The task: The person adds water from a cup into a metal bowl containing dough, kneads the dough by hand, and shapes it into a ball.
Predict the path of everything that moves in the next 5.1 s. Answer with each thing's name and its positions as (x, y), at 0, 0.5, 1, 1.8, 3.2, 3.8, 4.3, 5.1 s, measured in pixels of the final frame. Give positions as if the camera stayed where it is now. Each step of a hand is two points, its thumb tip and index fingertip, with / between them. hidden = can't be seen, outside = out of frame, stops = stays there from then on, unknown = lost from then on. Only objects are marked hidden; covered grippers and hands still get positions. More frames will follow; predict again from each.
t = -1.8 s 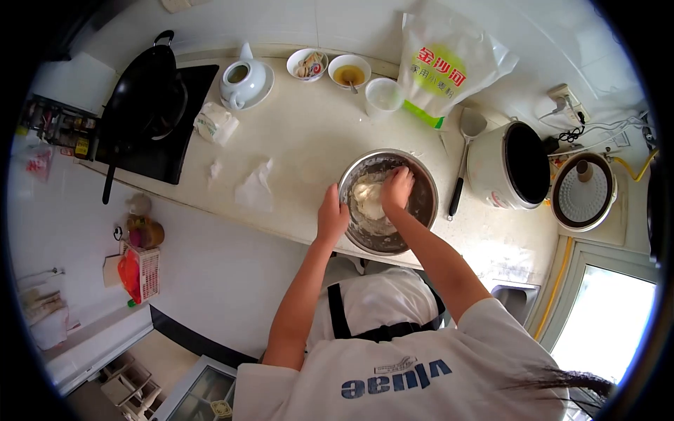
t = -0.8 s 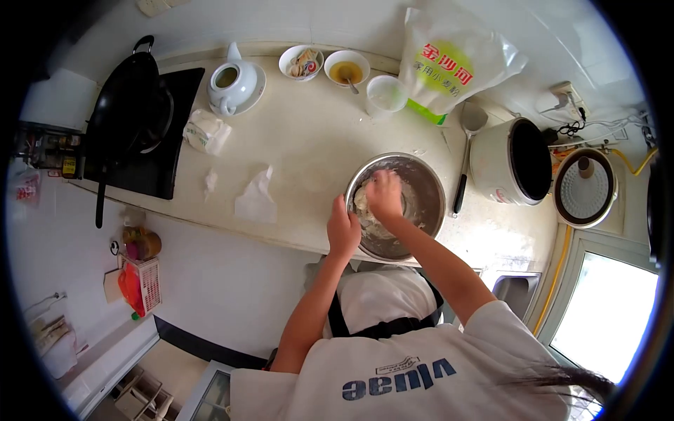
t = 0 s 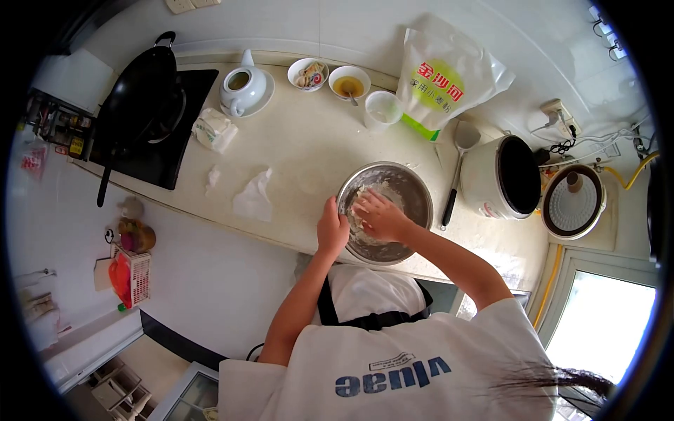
lump of white dough: (373, 210) (377, 213) (389, 214) (372, 214) (388, 213) (394, 211) (372, 226) (368, 220)
right hand: (363, 227)/(354, 209) (386, 236)/(369, 217) (396, 224)/(392, 212) (362, 221)/(360, 209) (391, 230)/(378, 219) (392, 223)/(398, 211) (375, 228)/(372, 215) (373, 190)/(380, 187)

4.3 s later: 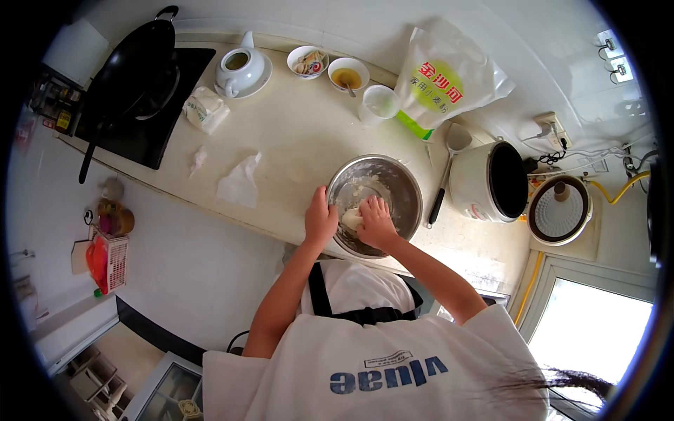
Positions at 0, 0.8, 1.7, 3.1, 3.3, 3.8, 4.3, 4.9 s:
right hand: (363, 221)/(361, 208) (363, 182)/(370, 181) (356, 224)/(355, 216) (358, 185)/(361, 185) (357, 200)/(359, 195) (364, 209)/(369, 206) (357, 223)/(360, 214) (341, 194)/(341, 181)

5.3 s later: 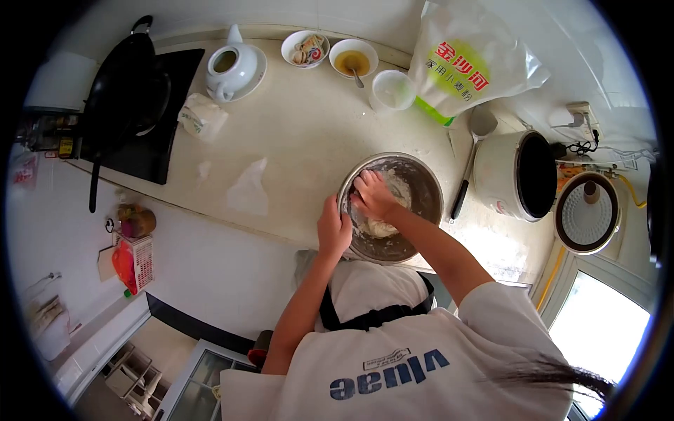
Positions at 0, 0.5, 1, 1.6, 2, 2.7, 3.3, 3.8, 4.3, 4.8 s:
lump of white dough: (379, 216) (379, 215) (381, 214) (383, 217) (384, 220) (380, 214) (378, 217) (387, 216) (401, 207) (385, 209)
right hand: (355, 196)/(357, 184) (365, 208)/(366, 195) (363, 189)/(367, 175) (384, 197)/(391, 189) (389, 194)/(395, 199) (370, 182)/(375, 177) (363, 201)/(365, 196) (384, 230)/(375, 222) (401, 199)/(405, 187) (370, 206)/(369, 194)

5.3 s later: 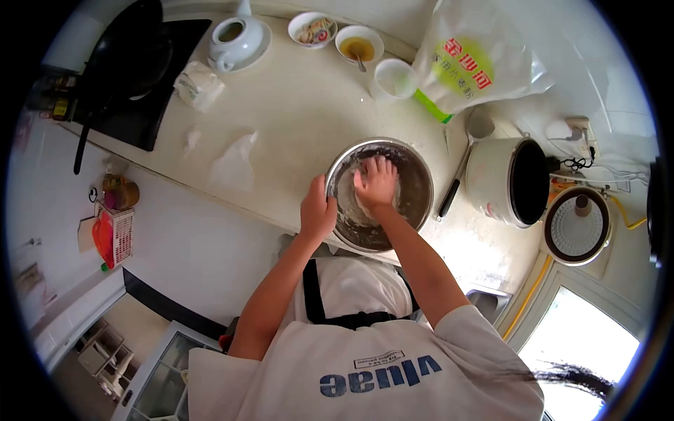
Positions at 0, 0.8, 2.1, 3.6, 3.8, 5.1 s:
metal mixing bowl: (379, 196) (378, 197) (377, 194) (390, 215) (390, 213) (375, 179)
lump of white dough: (374, 196) (374, 209) (370, 204) (381, 229) (384, 230) (355, 176)
left hand: (329, 195)/(326, 175) (329, 195)/(323, 175) (329, 196)/(325, 177) (342, 206)/(338, 187) (342, 204)/(339, 186) (325, 194)/(317, 175)
right hand: (358, 172)/(365, 166) (376, 211)/(364, 196) (351, 186)/(355, 180) (376, 225)/(377, 209) (391, 230)/(389, 222) (350, 165)/(356, 161)

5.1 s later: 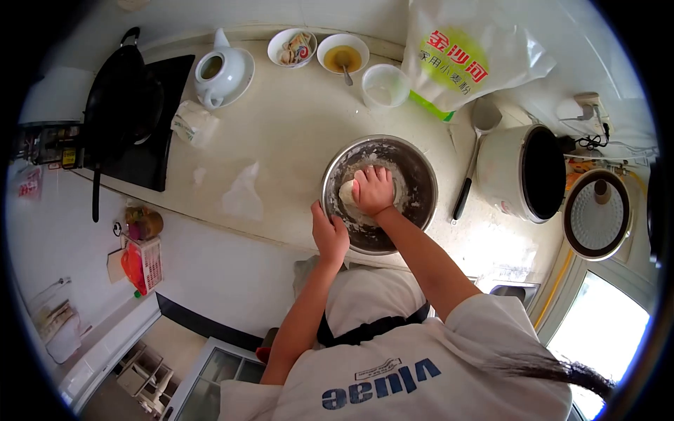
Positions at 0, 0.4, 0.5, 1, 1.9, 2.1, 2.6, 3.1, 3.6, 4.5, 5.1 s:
lump of white dough: (360, 193) (367, 191) (367, 194) (381, 205) (386, 195) (379, 218) (371, 202) (369, 206) (378, 212) (371, 191) (370, 189)
left hand: (331, 216)/(321, 199) (332, 215)/(321, 197) (331, 216)/(320, 197) (332, 215)/(322, 197) (333, 216)/(323, 199) (332, 215)/(322, 198) (333, 217)/(324, 201) (332, 215)/(324, 201) (333, 214)/(318, 197) (338, 207)/(332, 193) (339, 188)/(323, 172)
right hand: (353, 182)/(359, 178) (356, 209)/(347, 187) (359, 213)/(347, 191) (380, 215)/(368, 199) (371, 189)/(382, 191) (364, 217)/(371, 213) (362, 194)/(369, 181) (355, 201)/(358, 193) (376, 218)/(375, 195) (372, 180)/(375, 178) (357, 188)/(354, 175)

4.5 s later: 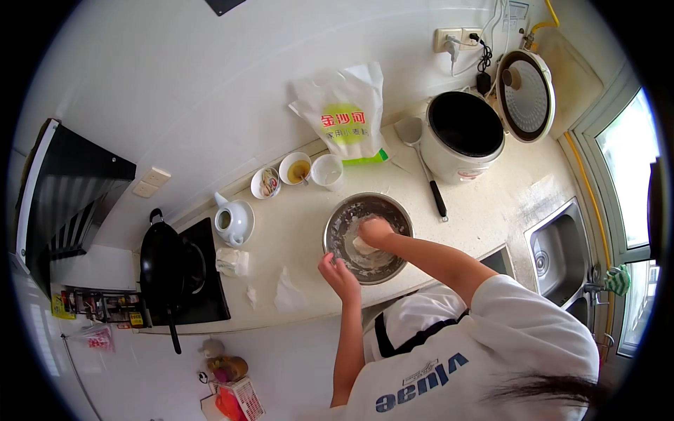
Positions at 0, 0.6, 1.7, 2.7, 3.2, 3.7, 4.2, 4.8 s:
lump of white dough: (366, 241) (363, 240) (368, 235) (370, 245) (364, 243) (358, 253) stops
right hand: (360, 233)/(363, 231) (355, 245)/(348, 238) (366, 242)/(362, 235) (363, 252)/(361, 239) (374, 247)/(361, 233) (362, 265)/(349, 253) (367, 267)/(351, 254) (358, 268)/(352, 257)

